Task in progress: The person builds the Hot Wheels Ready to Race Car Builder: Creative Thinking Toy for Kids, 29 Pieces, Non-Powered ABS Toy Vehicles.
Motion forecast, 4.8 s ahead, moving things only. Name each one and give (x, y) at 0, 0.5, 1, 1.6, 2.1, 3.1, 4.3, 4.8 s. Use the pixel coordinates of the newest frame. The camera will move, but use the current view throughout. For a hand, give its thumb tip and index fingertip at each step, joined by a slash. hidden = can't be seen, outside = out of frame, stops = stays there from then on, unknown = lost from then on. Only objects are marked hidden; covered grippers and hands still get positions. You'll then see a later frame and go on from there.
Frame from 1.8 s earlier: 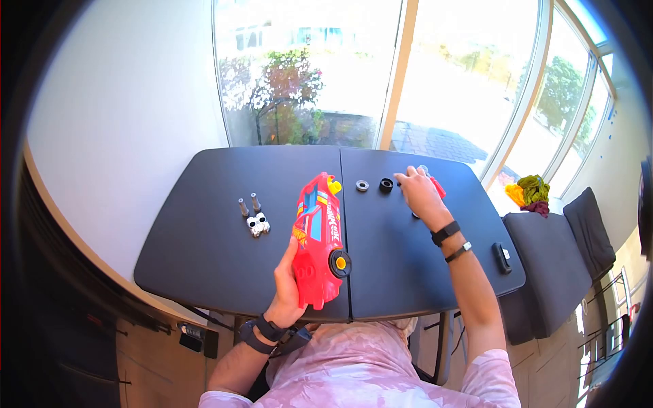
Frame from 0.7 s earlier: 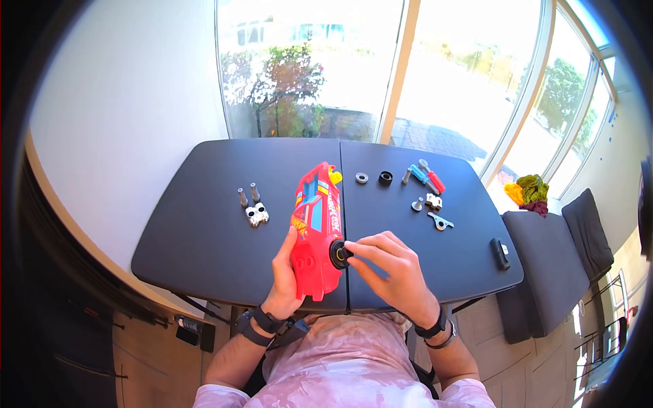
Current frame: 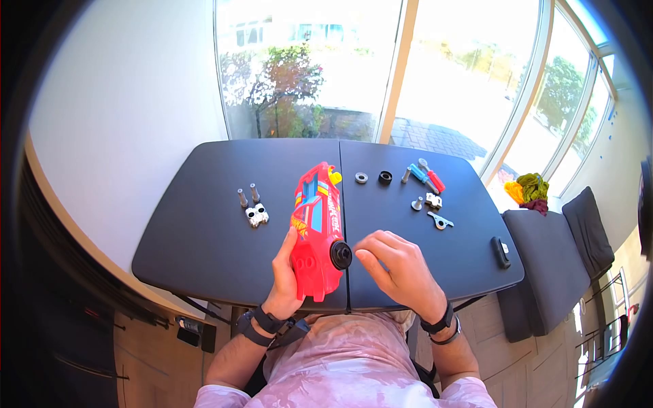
black toy tire: (385, 177) (385, 177) (385, 177) (385, 177) (385, 177) (370, 169) (343, 176) (342, 176)
right hand: (361, 256)/(359, 248) (351, 266)/(352, 253) (354, 264)/(355, 253) (415, 198)/(407, 183) (399, 186)/(389, 174) (371, 177)/(373, 162) (363, 174)/(360, 168) (361, 180)/(355, 167)

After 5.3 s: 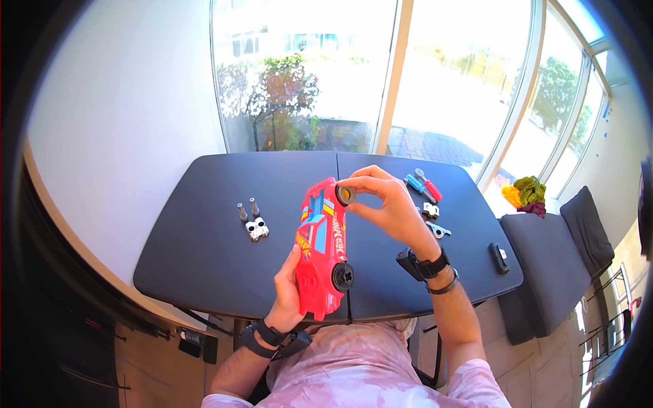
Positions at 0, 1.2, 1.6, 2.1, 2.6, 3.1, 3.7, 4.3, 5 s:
gray plastic bolt: (403, 186) (403, 186) (403, 186) (403, 186) (384, 186) (352, 187) (353, 195) (353, 197) (362, 198)
right hand: (350, 206)/(341, 182) (348, 200)/(353, 190) (352, 196)/(354, 206) (404, 178)/(399, 167) (394, 181)/(387, 180) (363, 189)/(365, 182) (364, 200)/(373, 207) (368, 203)/(365, 192) (365, 205)/(371, 198)

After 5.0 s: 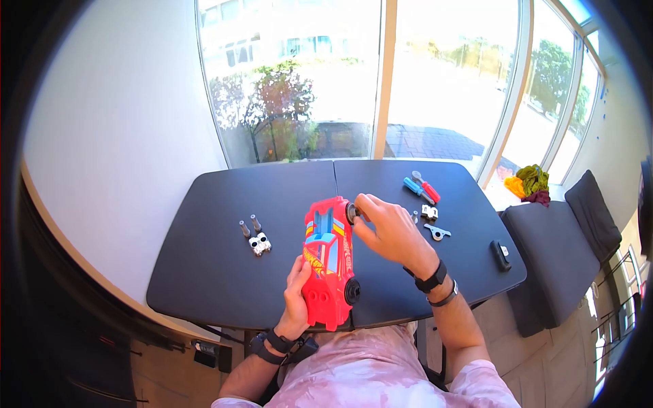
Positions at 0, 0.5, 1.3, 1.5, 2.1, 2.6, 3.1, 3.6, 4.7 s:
red toy car body: hidden hidden (328, 254) (332, 255) (336, 250) (346, 246) stops
gray plastic bolt: (356, 212) (359, 215) (349, 210) (353, 211) (356, 205) (370, 203) (369, 202) (367, 203) (365, 206)
chrome engine piece with two holes: (259, 244) (259, 244) (259, 244) (259, 244) (259, 244) (259, 244) (267, 244) (353, 274) (352, 275)
right hand: (359, 219)/(364, 211) (359, 222)/(365, 215) (350, 273)/(345, 265) (353, 270)/(348, 262) (361, 266)/(350, 257) (372, 258)/(358, 252) stops

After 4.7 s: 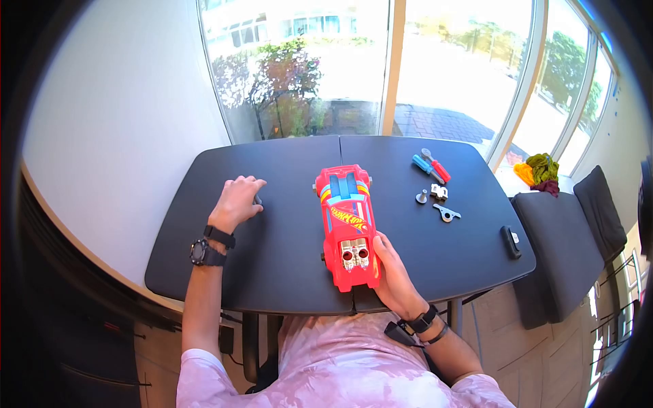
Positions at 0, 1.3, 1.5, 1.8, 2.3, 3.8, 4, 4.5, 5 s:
gray plastic bolt: (258, 201) (350, 255) stops
left hand: (258, 207)/(261, 186) (353, 267)/(352, 253) (351, 268)/(347, 248) (350, 264)/(349, 242) (355, 270)/(356, 246) (351, 267)/(345, 250) (351, 266)/(343, 248) (347, 266)/(343, 250) (254, 206)/(259, 200)

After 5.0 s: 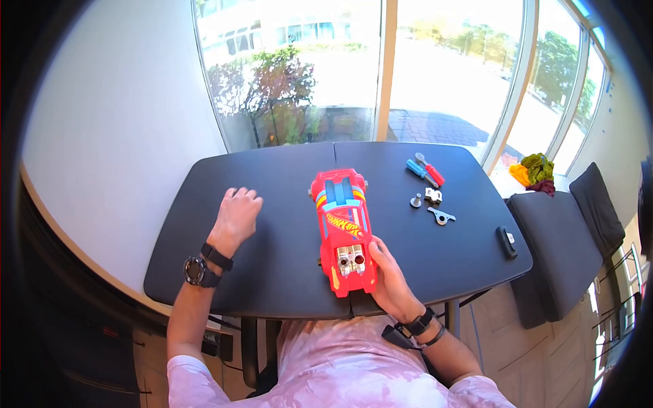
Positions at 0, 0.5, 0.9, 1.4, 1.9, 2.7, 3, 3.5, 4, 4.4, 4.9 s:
gray plastic bolt: (252, 213) (261, 213) (351, 263) (358, 260) stops
left hand: (252, 213)/(256, 208) (266, 216)/(266, 205) (361, 271)/(354, 255) (367, 272)/(361, 253) (362, 274)/(365, 251) (361, 270)/(360, 244) (361, 269)/(355, 249) (363, 273)/(359, 256) stops

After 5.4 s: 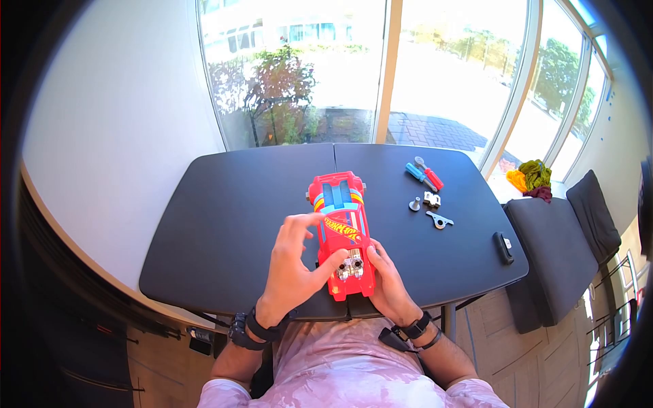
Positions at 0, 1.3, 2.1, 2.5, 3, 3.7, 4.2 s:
gray plastic bolt: (343, 267) (331, 276) stops
gray plastic bolt: (357, 264) (347, 274) stops
chrome H-shaped engine piece: (432, 200) (432, 200) (430, 198) (435, 186) (328, 201) stops
left hand: (344, 254)/(323, 217) (304, 242)/(315, 230) stops
right hand: (371, 245)/(358, 238) (370, 248)/(374, 233) (432, 203)/(430, 198) (436, 193)/(432, 185) (343, 217)/(329, 209) (346, 203)/(336, 195) (349, 212)/(331, 196)

